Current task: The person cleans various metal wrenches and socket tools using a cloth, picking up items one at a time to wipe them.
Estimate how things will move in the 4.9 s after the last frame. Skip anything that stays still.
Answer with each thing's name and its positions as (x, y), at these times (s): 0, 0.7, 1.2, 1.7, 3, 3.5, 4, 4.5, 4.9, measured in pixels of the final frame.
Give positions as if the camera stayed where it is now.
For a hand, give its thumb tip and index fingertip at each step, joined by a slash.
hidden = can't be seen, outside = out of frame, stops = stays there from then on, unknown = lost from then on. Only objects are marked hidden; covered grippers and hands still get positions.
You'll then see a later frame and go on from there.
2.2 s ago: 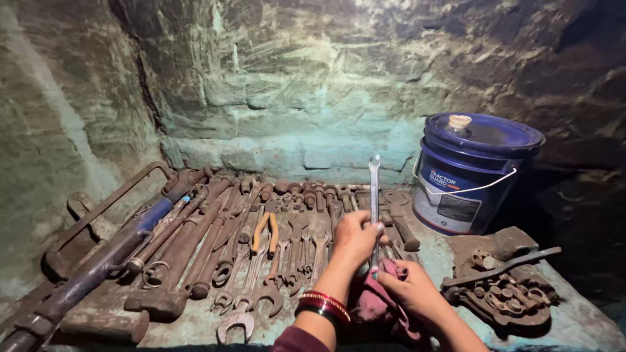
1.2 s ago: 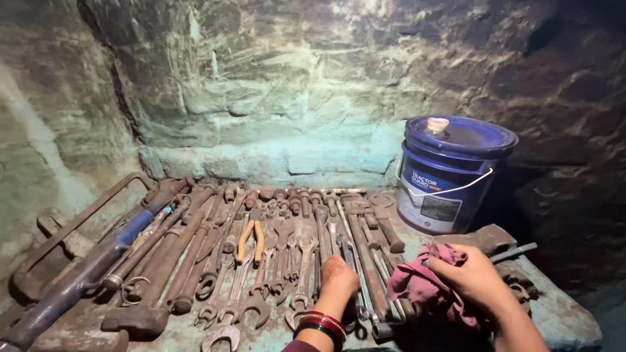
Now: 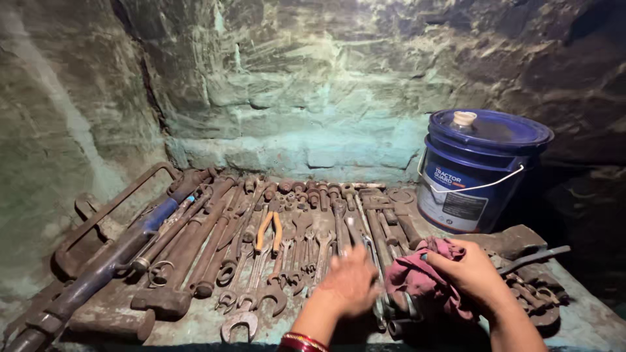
large offset ring wrench: (358, 252) (308, 216) (305, 241) (312, 236) (325, 217) (331, 217) (327, 221) (334, 216) (327, 217)
pink cloth: (425, 279) (431, 277) (392, 262) (353, 169) (341, 172) (357, 194) (341, 188) (345, 210) (366, 216)
left hand: (376, 287)/(370, 275) (289, 119)/(300, 130) (305, 165)/(310, 166) (315, 191)/(323, 176) (327, 189)/(327, 182) (328, 192)/(332, 182) (332, 197)/(332, 184) (330, 209)/(333, 204) (328, 191)/(335, 177)
right hand: (425, 256)/(424, 255) (432, 255)/(434, 254) (396, 245)/(396, 241) (360, 152)/(359, 141) (331, 161)/(332, 149) (358, 167)/(350, 159) (338, 170)/(331, 161) (343, 197)/(342, 190) (367, 198)/(366, 195)

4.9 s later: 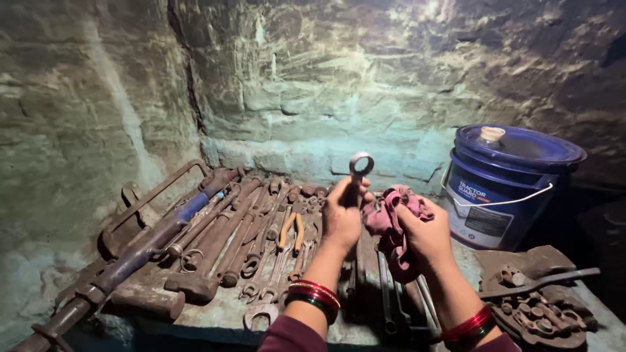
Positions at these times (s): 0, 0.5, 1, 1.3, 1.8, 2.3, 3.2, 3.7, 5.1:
pink cloth: (395, 225) (376, 208) (370, 216) (372, 230) (366, 227) (362, 238) (369, 203) (374, 227) (365, 259)
left hand: (359, 197)/(367, 184) (353, 218)/(358, 194) (368, 166)/(356, 153) (384, 169)/(369, 165) (375, 171)/(379, 156) (363, 176)/(376, 162) (368, 169)/(379, 161) (370, 173)/(379, 164) (363, 170)/(376, 166)
right hand: (398, 207)/(396, 204) (372, 193)/(376, 178) (370, 204)/(373, 191) (366, 223)/(369, 216) (370, 206)/(367, 198) (368, 216)/(362, 211) (358, 208)/(372, 179) (380, 195)/(369, 183) (358, 244)/(358, 240)

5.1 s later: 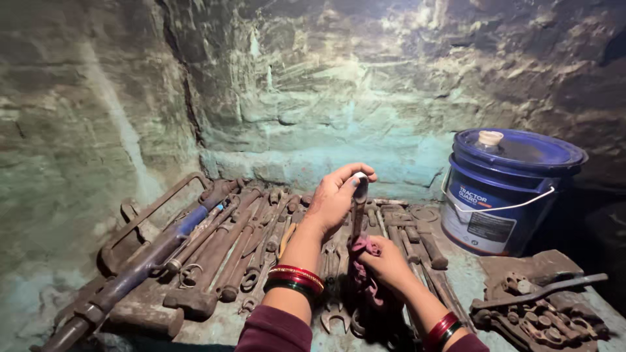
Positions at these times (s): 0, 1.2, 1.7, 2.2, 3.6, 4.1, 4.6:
large offset ring wrench: (356, 237) (360, 234) (353, 235) (324, 234) (309, 240) (316, 233) (316, 235)
pink cloth: (366, 268) (371, 271) (366, 269) (360, 281) (383, 297) (389, 309) (391, 304)
left hand: (358, 178)/(371, 174) (363, 237)/(366, 235) (357, 250)/(358, 246) (333, 238)/(337, 236) (305, 230)/(313, 233) (307, 227)/(320, 228) (298, 226)/(319, 236)
right hand: (358, 252)/(358, 248) (362, 266)/(365, 251) (358, 270)/(362, 259) (357, 274)/(357, 263) (376, 283)/(379, 281) (388, 298)/(372, 276) (383, 300)/(375, 288)

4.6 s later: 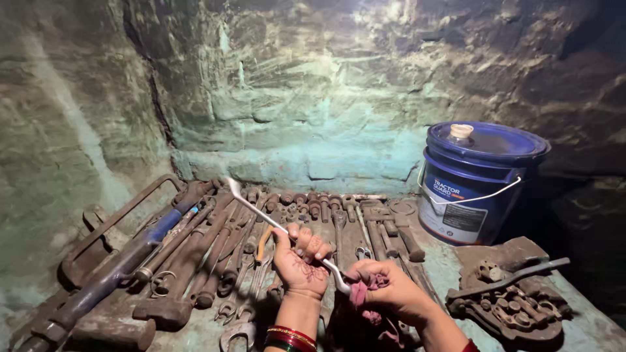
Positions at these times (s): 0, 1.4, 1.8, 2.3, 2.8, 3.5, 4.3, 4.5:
large offset ring wrench: (291, 236) (302, 237) (319, 231) (332, 216) (350, 231) (350, 228) (351, 227) (356, 227)
pink cloth: (368, 301) (353, 297) (347, 280) (374, 305) (369, 257) (376, 228) (372, 227) (378, 218)
left hand: (272, 227)/(294, 237) (276, 221)/(305, 216) (309, 216)/(330, 219) (326, 197)/(337, 197) (357, 222)/(361, 194) (355, 192)/(360, 181) (356, 203)/(358, 189) (360, 204)/(359, 192)
right hand: (359, 297)/(352, 285) (350, 299)/(348, 283) (339, 277)/(357, 274) (364, 296)/(349, 254) (365, 239)/(367, 220) (375, 209)/(378, 197) (360, 195)/(360, 181) (366, 185)/(364, 182)

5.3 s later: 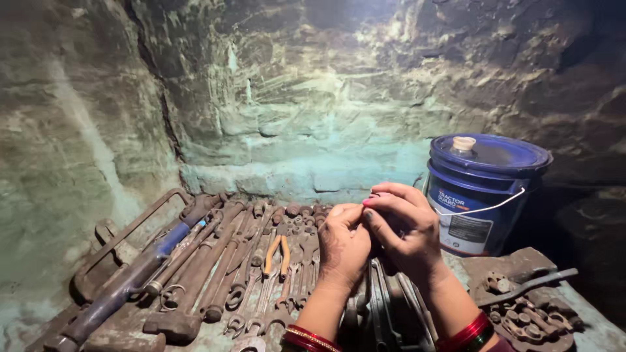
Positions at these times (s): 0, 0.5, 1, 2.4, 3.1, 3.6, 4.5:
large offset ring wrench: (366, 240) (372, 242) (369, 240) (362, 248) (354, 251) (358, 252) (368, 248)
pink cloth: (383, 240) (387, 234) (380, 235) (370, 285) (359, 307) (361, 296) (374, 280)
left hand: (369, 215)/(371, 206) (379, 212)/(376, 198) (376, 210)/(372, 201) (360, 209)/(371, 193) (343, 205)/(355, 187) (343, 209)/(361, 186) (378, 211)/(373, 198)
right hand: (373, 213)/(374, 200) (395, 196)/(391, 191) (390, 215)/(386, 199) (369, 253)/(370, 249) (361, 280)/(365, 274) (365, 270)/(365, 264) (374, 255)/(372, 249)

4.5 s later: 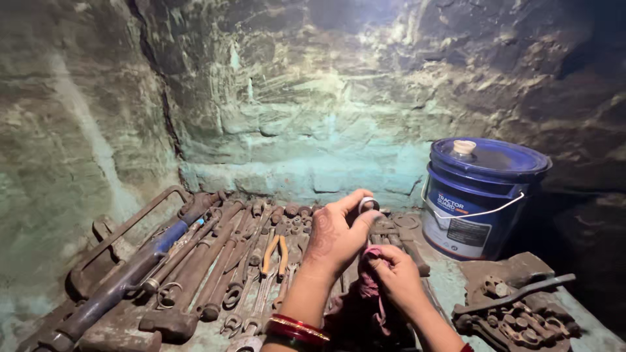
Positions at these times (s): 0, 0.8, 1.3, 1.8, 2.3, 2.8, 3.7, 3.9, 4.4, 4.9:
pink cloth: (369, 282) (366, 272) (364, 261) (365, 262) (363, 282) (361, 293) (382, 262) (399, 249) (376, 248) (369, 266)
left hand: (375, 212)/(370, 199) (377, 212)/(374, 199) (367, 207)/(370, 198) (366, 206)/(370, 195) (363, 201)/(367, 190) (357, 199)/(363, 189) (390, 196)/(386, 184) (381, 198)/(388, 187) (377, 196)/(384, 182) (362, 193)/(372, 180)
right hand: (369, 257)/(368, 250) (381, 240)/(377, 228) (376, 232)/(373, 223) (377, 236)/(373, 228) (372, 254)/(371, 243) (369, 261)/(368, 254) (388, 247)/(389, 236) (419, 227)/(428, 214) (378, 258)/(387, 234) (381, 266)/(374, 240)

